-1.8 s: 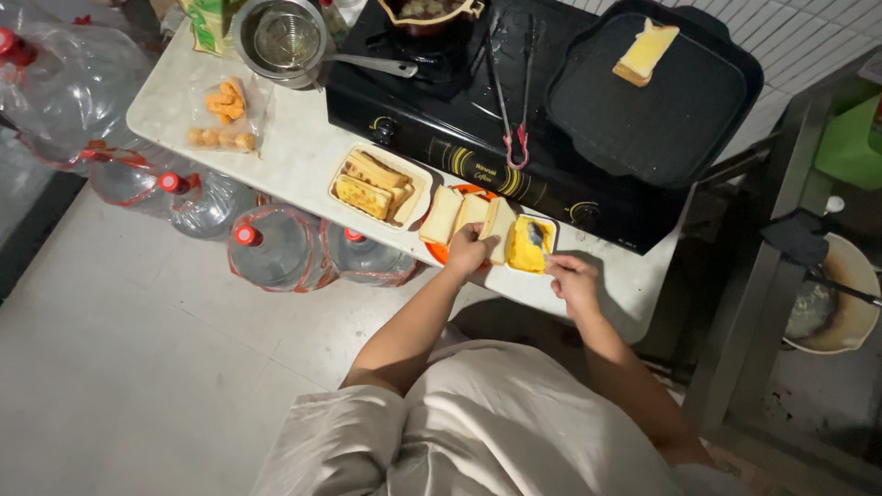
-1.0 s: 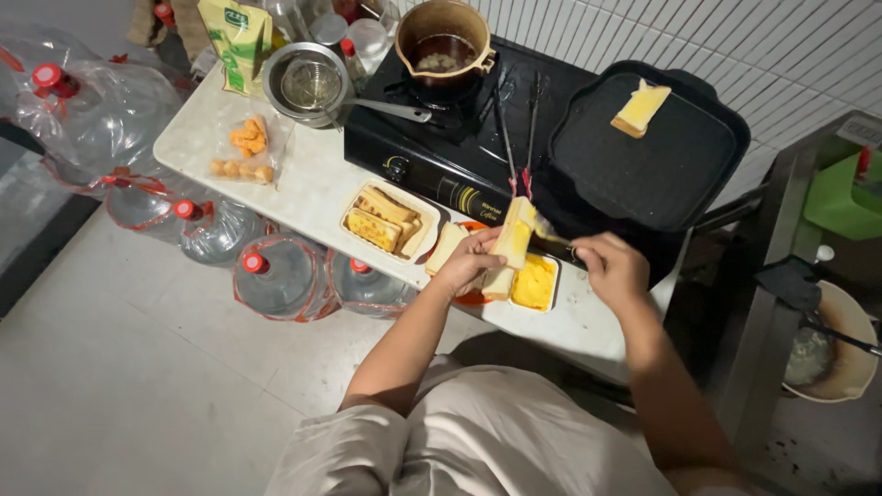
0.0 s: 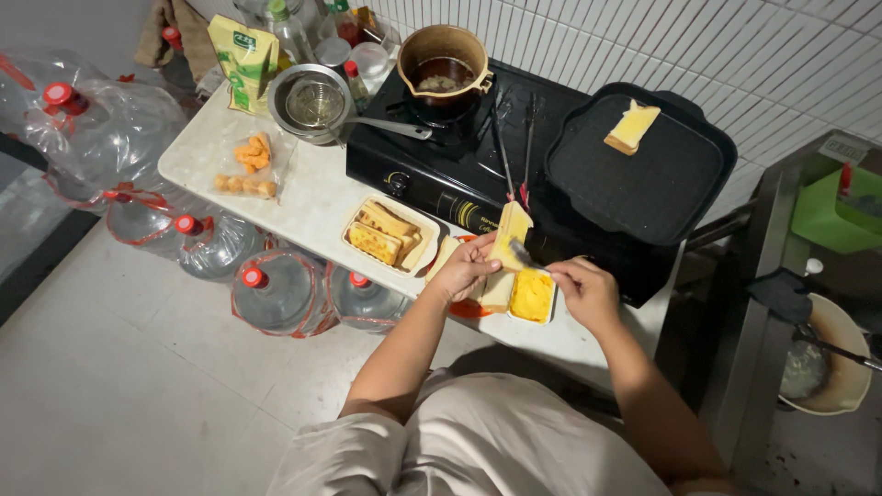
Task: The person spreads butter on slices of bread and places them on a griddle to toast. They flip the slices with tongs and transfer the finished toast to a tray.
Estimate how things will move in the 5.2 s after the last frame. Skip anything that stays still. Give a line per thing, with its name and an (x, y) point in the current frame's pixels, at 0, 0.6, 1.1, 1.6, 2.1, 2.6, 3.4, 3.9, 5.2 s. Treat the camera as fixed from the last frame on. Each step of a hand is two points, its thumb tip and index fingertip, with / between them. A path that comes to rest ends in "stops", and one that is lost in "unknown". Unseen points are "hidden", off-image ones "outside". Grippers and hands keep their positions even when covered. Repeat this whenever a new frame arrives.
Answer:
metal spoon: (528, 259) (517, 261) (551, 244) (540, 239) (565, 252) (589, 227) (543, 272) (503, 280) (487, 288)
bread slice with torn tip: (511, 236) (508, 233) (502, 243) (506, 243) (513, 230) (547, 282) (506, 288) (499, 282) (494, 278)
left hand: (500, 264)/(508, 232) (496, 267)/(503, 228) (485, 264)/(493, 238) (494, 271)/(498, 236) (505, 257)/(505, 223) (516, 275)/(533, 261) (494, 312)/(497, 285) (490, 311)/(479, 299) (486, 307)/(474, 308)
right hand: (556, 272)/(553, 266) (544, 277)/(541, 272) (565, 267)/(564, 259) (555, 264)/(554, 254) (572, 278)/(573, 271) (587, 252)/(572, 263) (545, 291)/(541, 288) (533, 291)/(522, 288) (517, 293)/(508, 290)

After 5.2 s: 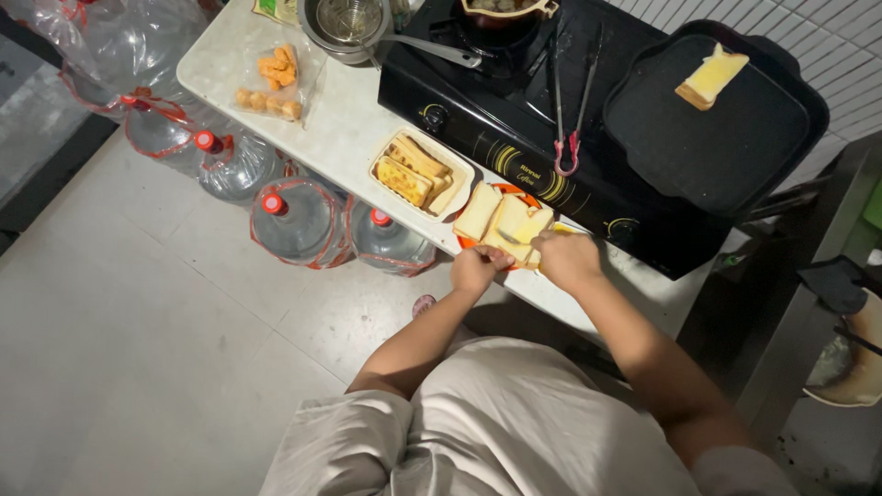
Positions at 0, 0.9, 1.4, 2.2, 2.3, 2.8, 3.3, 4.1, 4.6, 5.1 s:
metal spoon: (517, 240) (551, 220) (534, 246) (605, 214) (636, 208) (757, 224) (779, 212) (782, 105) (592, 243) (572, 257)
bread slice with torn tip: (524, 230) (523, 236) (526, 236) (534, 211) (556, 191) (720, 54) (707, 63) (705, 72) stops
left hand: (512, 259)/(499, 259) (513, 264)/(499, 265) (513, 253)/(506, 268) (527, 209)/(515, 207) (541, 189)/(529, 187) (726, 74)/(712, 84) (714, 89)/(702, 101) (519, 182)/(517, 179) (524, 255)/(511, 227) (538, 278)/(532, 229)
right hand: (549, 249)/(539, 245) (578, 246)/(568, 240) (576, 252)/(562, 251) (627, 237)/(626, 229) (654, 234)/(654, 225) (760, 261)/(760, 251) (783, 248)/(784, 239) (781, 137)/(775, 132) (611, 262)/(608, 253) (589, 283)/(586, 276)

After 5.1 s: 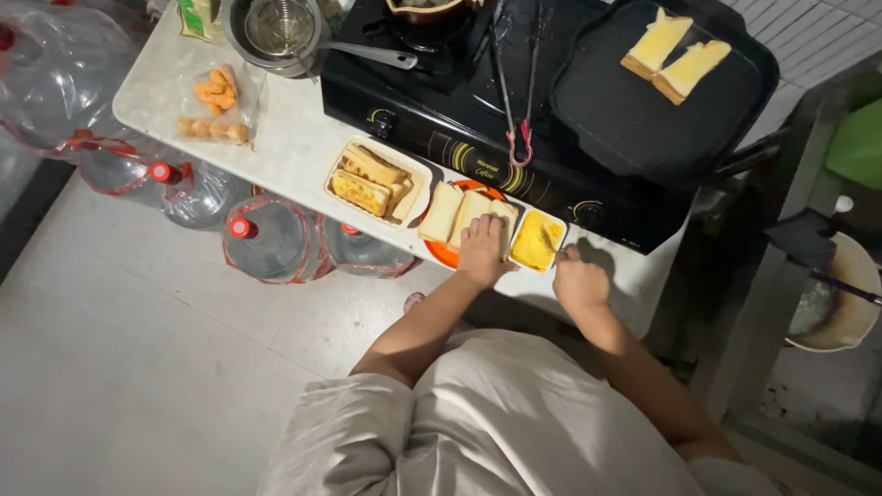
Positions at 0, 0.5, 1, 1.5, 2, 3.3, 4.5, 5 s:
metal spoon: (547, 244) (538, 259) (557, 235) (513, 227) (516, 213) (508, 202) (537, 194) (513, 216)
long bread slice: (441, 212) (441, 212) (446, 203) (442, 207) (437, 192) (476, 198) (466, 194) (477, 223)
left hand: (516, 270)/(503, 222) (516, 269)/(503, 221) (462, 241)/(446, 210) (440, 233)/(424, 222) (441, 199)/(431, 197) (440, 190)/(472, 185) (467, 214)/(459, 188) (482, 254)/(449, 238)
right hand: (567, 268)/(563, 261) (555, 272)/(550, 264) (572, 260)/(566, 252) (534, 248)/(528, 242) (535, 238)/(531, 229) (526, 232)/(515, 225) (549, 222)/(548, 214) (530, 235)/(519, 225)

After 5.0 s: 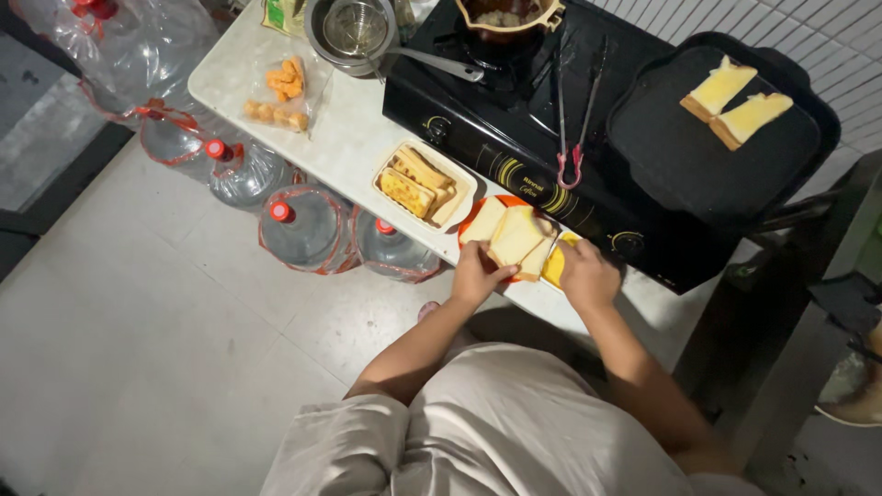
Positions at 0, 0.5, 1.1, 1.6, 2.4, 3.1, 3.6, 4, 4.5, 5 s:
metal spoon: (554, 234) (528, 249) (535, 253) (541, 231) (519, 263) (578, 227) (687, 219) (718, 237) (718, 210) (638, 179)
long bread slice: (517, 237) (522, 241) (523, 240) (523, 239) (526, 238) (524, 235) (642, 105) (651, 113) (673, 115) (666, 129)
left hand: (516, 268)/(485, 248) (505, 262)/(484, 255) (508, 264)/(491, 248) (508, 264)/(492, 247) (501, 265)/(492, 245) (511, 245)/(497, 231) (610, 120)/(601, 102) (627, 122)/(613, 107) (646, 123)/(636, 113) (528, 194)/(532, 179)
right hand: (568, 256)/(559, 244) (562, 274)/(548, 259) (575, 273)/(559, 265) (562, 249)/(549, 245) (555, 276)/(542, 271) (597, 250)/(597, 240) (697, 253)/(701, 240) (725, 270)/(734, 259) (726, 247)/(732, 237) (652, 212)/(653, 204)

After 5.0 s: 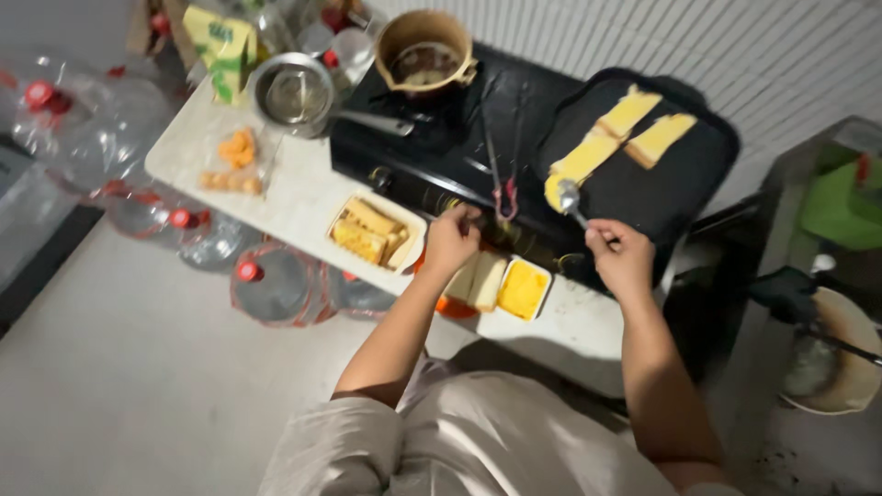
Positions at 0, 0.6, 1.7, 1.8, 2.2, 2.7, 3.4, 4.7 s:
metal spoon: (573, 205) (544, 287) (520, 277) (507, 265) (483, 253) (489, 248) (496, 262) (491, 256)
long bread slice: (462, 262) (462, 262) (453, 264) (450, 261) (460, 242) (468, 244) (474, 240) (476, 247)
left hand: (474, 230)/(476, 215) (469, 297)/(452, 274) (449, 266)/(451, 257) (449, 262)/(455, 249) (436, 241)/(456, 236) (439, 242)/(469, 236) stops
right hand: (590, 235)/(591, 227) (567, 306)/(556, 297) (538, 297)/(537, 291) (528, 283)/(528, 277) (511, 276)/(503, 273) (510, 277)/(504, 272) (520, 287)/(512, 281) (519, 275)/(515, 270)

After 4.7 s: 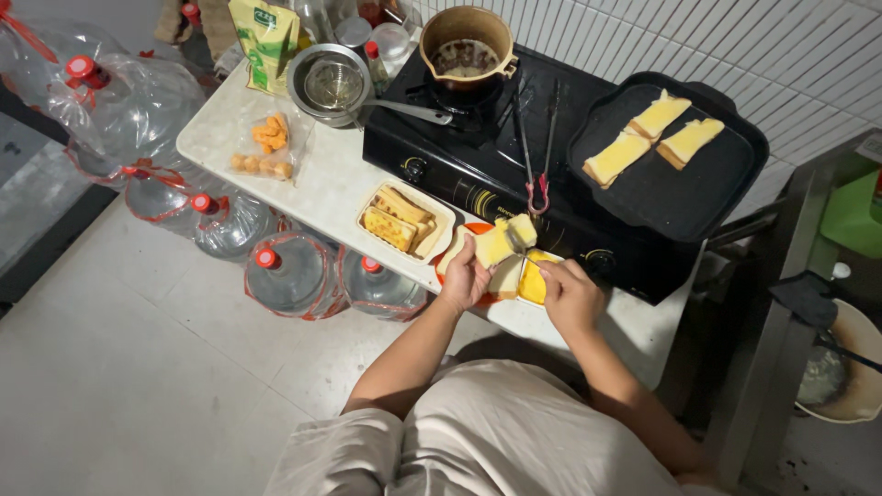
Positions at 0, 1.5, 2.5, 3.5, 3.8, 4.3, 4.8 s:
metal spoon: (521, 248) (681, 270) (665, 187) (689, 166) (658, 180) (688, 183) (663, 208)
long bread slice: (504, 240) (654, 168) (655, 180) (652, 190) stops
left hand: (467, 232)/(499, 231) (641, 195)/(636, 175) (626, 209)/(620, 197) (611, 172)/(604, 169) (549, 193)/(548, 185) (538, 214)/(539, 206) (542, 223)/(544, 214)
right hand: (548, 268)/(544, 263) (683, 304)/(684, 296) (684, 215)/(682, 213) (724, 187)/(716, 185) (697, 195)/(689, 191) (722, 204)/(715, 200) (711, 228)/(695, 218)

